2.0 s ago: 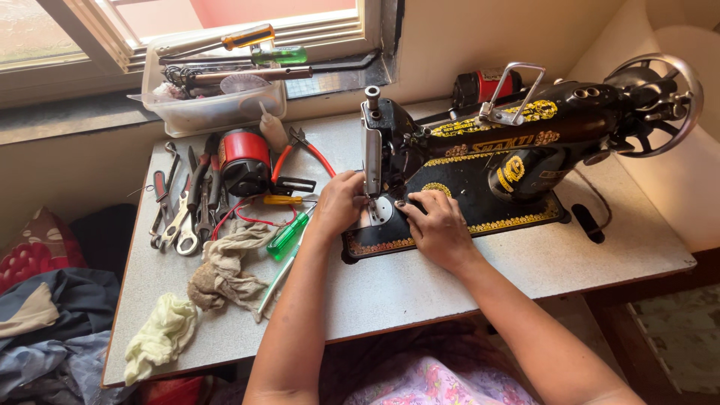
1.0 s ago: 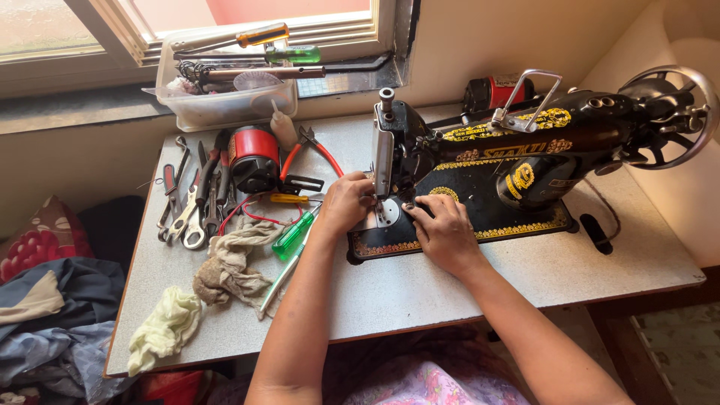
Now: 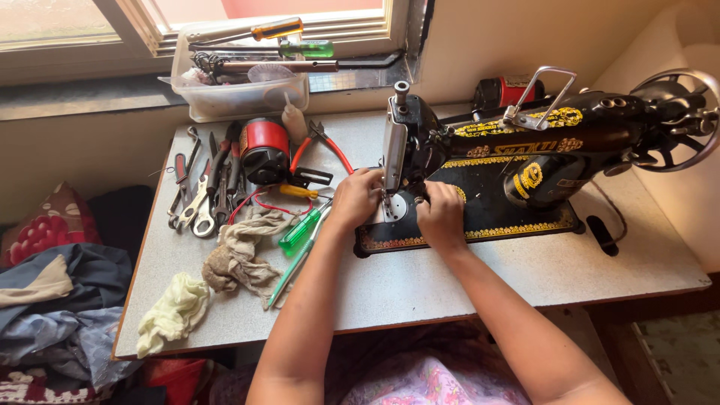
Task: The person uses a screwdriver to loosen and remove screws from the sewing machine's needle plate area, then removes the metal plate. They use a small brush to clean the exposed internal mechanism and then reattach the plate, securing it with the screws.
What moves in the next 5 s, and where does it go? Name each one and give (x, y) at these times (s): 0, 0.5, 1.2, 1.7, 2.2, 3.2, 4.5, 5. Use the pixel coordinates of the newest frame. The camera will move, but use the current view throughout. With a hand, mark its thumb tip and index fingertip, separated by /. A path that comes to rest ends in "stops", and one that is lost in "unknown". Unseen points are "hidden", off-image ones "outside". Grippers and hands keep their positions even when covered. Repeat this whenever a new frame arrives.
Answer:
right hand: (426, 200)/(422, 192) (415, 208)/(400, 200) (411, 212)/(396, 198) (411, 215)/(398, 198) (408, 210)/(399, 195) (407, 208)/(400, 196) (399, 221)/(395, 198) (396, 213)/(400, 194)

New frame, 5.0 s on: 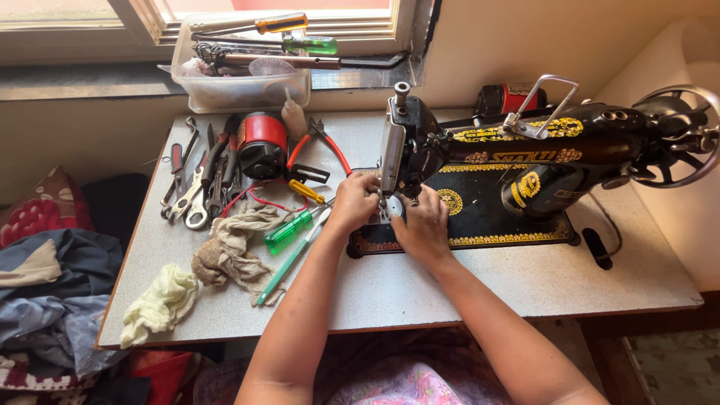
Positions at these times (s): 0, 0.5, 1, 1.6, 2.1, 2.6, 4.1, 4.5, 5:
small silver screw: hidden hidden hidden hidden hidden (391, 198) (469, 198) stops
right hand: (391, 214)/(396, 195) (390, 218)/(394, 196) (390, 210)/(397, 194) (383, 218)/(395, 194) (382, 221)/(396, 197) (385, 214)/(392, 197) (474, 213)/(468, 208) (482, 208)/(470, 200) (483, 208)/(483, 196)

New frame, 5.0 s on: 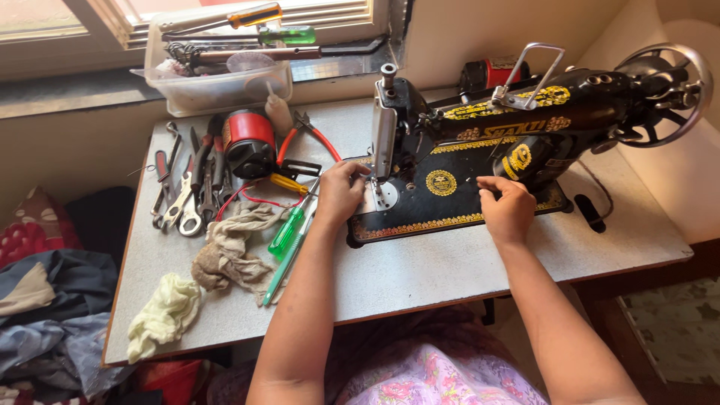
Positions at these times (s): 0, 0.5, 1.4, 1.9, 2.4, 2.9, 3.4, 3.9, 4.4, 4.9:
semicircular metal needle plate: (386, 196) (386, 196) (386, 196) (384, 200) (385, 197) (387, 198) (388, 228) (421, 200) (421, 197) (421, 193)
left hand: (361, 178)/(367, 170) (359, 180)/(364, 174) (363, 143)/(385, 140) (361, 161)/(354, 137) (363, 188)/(358, 144) (354, 192)/(363, 180) stops
right hand: (482, 188)/(482, 176) (399, 184)/(396, 173) (387, 169)/(381, 162) (397, 195)/(388, 154) (381, 209)/(398, 152) (382, 219)/(390, 170) (387, 225)/(395, 194) (423, 182)/(431, 181) (386, 186)/(381, 171) (424, 165)/(428, 166)

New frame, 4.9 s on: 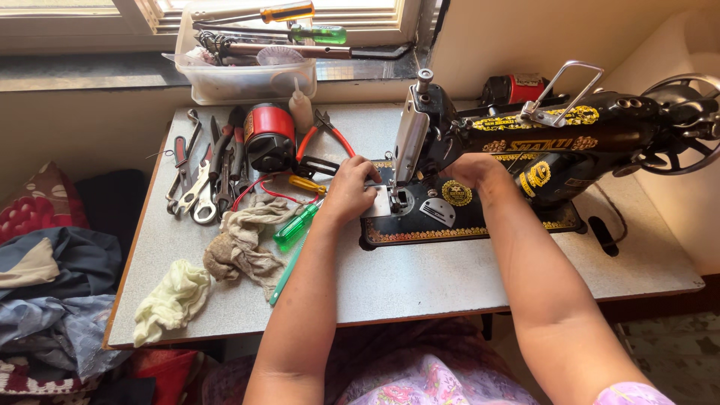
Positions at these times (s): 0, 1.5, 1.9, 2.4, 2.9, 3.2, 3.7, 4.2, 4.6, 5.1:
green and white toothbrush: (288, 269) (358, 216) (365, 228) (271, 218) (242, 168) (285, 156) (304, 178) (401, 213) (400, 224) (407, 201)
left hand: (372, 190)/(376, 182) (361, 224)/(359, 227) (368, 232)/(374, 224) (237, 218)/(224, 196) (255, 200)/(219, 167) (267, 163)/(270, 154) (312, 196)/(308, 181) (386, 231)/(389, 201) (387, 242)/(389, 218) (398, 229)/(394, 199)
right hand: (438, 173)/(442, 174) (423, 230)/(414, 228) (389, 246)/(377, 218) (306, 229)/(281, 194) (273, 189)/(263, 160) (311, 171)/(304, 143) (348, 223)/(342, 205) (423, 183)/(422, 179) (420, 181)/(423, 173) (443, 164)/(439, 174)

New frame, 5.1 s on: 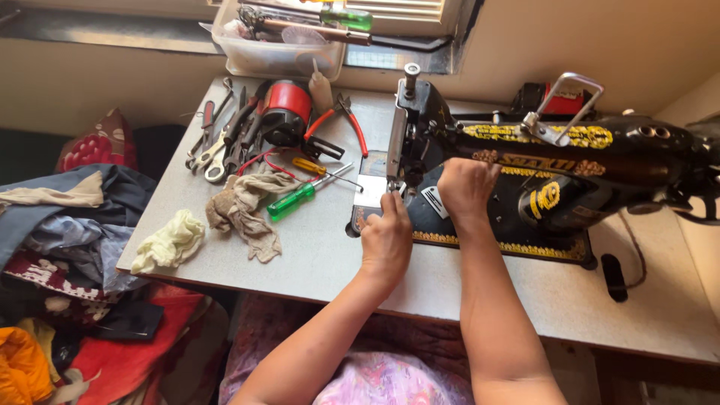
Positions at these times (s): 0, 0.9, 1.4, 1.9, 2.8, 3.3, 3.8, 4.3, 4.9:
green and white toothbrush: (394, 196) (365, 198) (351, 177) (354, 162) (350, 206) (387, 205) (371, 214) (372, 217) (355, 222)
left hand: (388, 222)/(388, 192) (351, 215)/(356, 201) (339, 178)/(364, 178) (355, 164)/(380, 169) (338, 208)/(357, 203) (378, 223)/(381, 203) (360, 237)/(369, 208) (356, 246)/(368, 216) (336, 249)/(353, 219)
right hand: (451, 166)/(447, 176) (434, 173)/(444, 176) (437, 175)/(448, 183) (442, 171)/(450, 184) (435, 169)/(450, 177) (432, 170)/(439, 167) (424, 162)/(456, 121) (428, 158)/(466, 112) (441, 153)/(466, 114)

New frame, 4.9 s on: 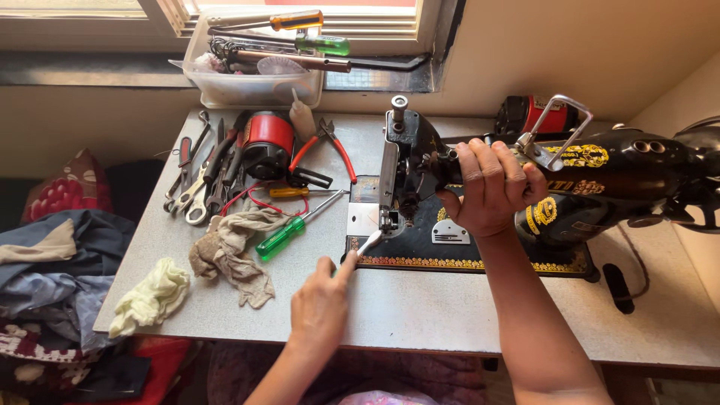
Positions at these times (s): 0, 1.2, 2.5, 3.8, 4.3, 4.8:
green and white toothbrush: (354, 256) (358, 197) (366, 209) (314, 209) (345, 222) (278, 157)
square metal slide plate: (363, 219) (370, 216) (344, 215) (343, 222) stops
left hand: (337, 287)/(352, 254) (379, 227)/(348, 199) (374, 216)/(367, 210) (305, 234)/(302, 217) (337, 239)/(327, 240) (283, 189)/(291, 155)

